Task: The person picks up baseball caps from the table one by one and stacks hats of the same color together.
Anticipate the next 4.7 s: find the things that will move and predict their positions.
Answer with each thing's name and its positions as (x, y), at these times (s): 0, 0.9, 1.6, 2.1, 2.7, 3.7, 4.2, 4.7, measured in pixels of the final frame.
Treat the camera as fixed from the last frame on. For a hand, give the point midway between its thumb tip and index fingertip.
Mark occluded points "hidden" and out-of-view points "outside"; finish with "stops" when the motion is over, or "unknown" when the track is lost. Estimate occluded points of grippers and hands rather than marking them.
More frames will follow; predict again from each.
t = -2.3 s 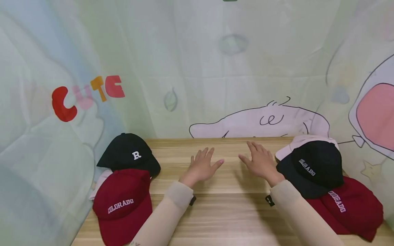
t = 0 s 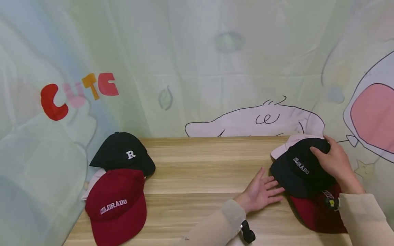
black COLORADO cap: (303, 167) (279, 163) (256, 164) (237, 164) (215, 163) (188, 158) (179, 158) (176, 159)
left hand: (261, 171) (241, 174) (222, 178) (206, 181) (186, 183) (164, 180) (156, 180) (153, 181)
right hand: (310, 139) (280, 131) (251, 133) (231, 139) (211, 140) (185, 137) (175, 138) (170, 139)

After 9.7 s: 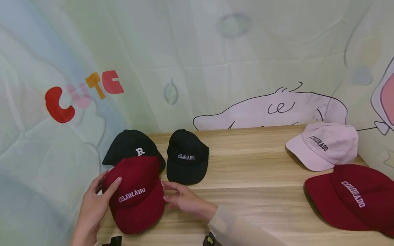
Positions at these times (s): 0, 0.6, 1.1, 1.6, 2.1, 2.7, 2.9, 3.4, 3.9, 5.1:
red COLORADO cap: (135, 193) (151, 181) (166, 170) (184, 163) (206, 157) (226, 155) (230, 155) (235, 158) (235, 159) (230, 158)
left hand: (107, 172) (124, 160) (142, 151) (160, 143) (184, 136) (204, 134) (208, 135) (213, 137) (215, 139) (209, 140)
right hand: (156, 188) (173, 179) (187, 172) (203, 167) (223, 164) (240, 163) (243, 164) (247, 164) (246, 166) (237, 165)

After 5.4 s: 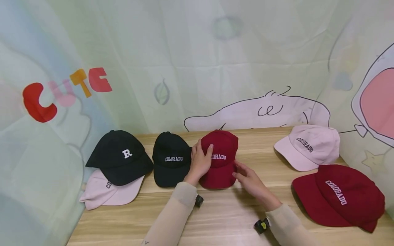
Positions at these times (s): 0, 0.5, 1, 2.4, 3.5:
left hand: (199, 142) (197, 142) (207, 141) (264, 177) (269, 160)
right hand: (225, 166) (225, 165) (233, 164) (324, 159) (327, 133)

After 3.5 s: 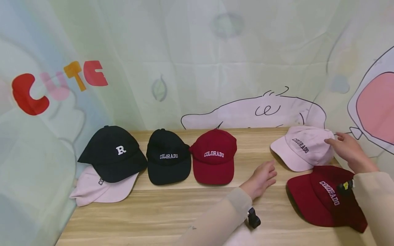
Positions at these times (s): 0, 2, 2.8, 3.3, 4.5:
pale pink COLORADO cap: (303, 147) (302, 146) (287, 148) (276, 152) (258, 153)
left hand: (265, 160) (262, 154) (258, 167) (258, 179) (250, 183)
right hand: (323, 134) (312, 119) (293, 117) (277, 122) (257, 124)

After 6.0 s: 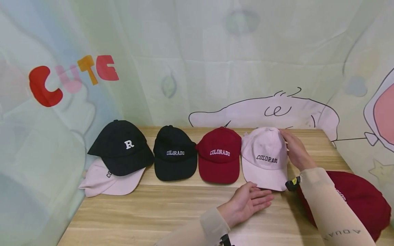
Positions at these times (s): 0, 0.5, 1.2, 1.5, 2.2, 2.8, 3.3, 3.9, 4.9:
left hand: (250, 185) (238, 182) (199, 163) (174, 154) (109, 137) (92, 130) (102, 128) (106, 129) (94, 122)
right hand: (271, 130) (271, 129) (252, 133) (227, 143) (168, 163) (150, 166) (145, 165) (144, 162) (145, 161)

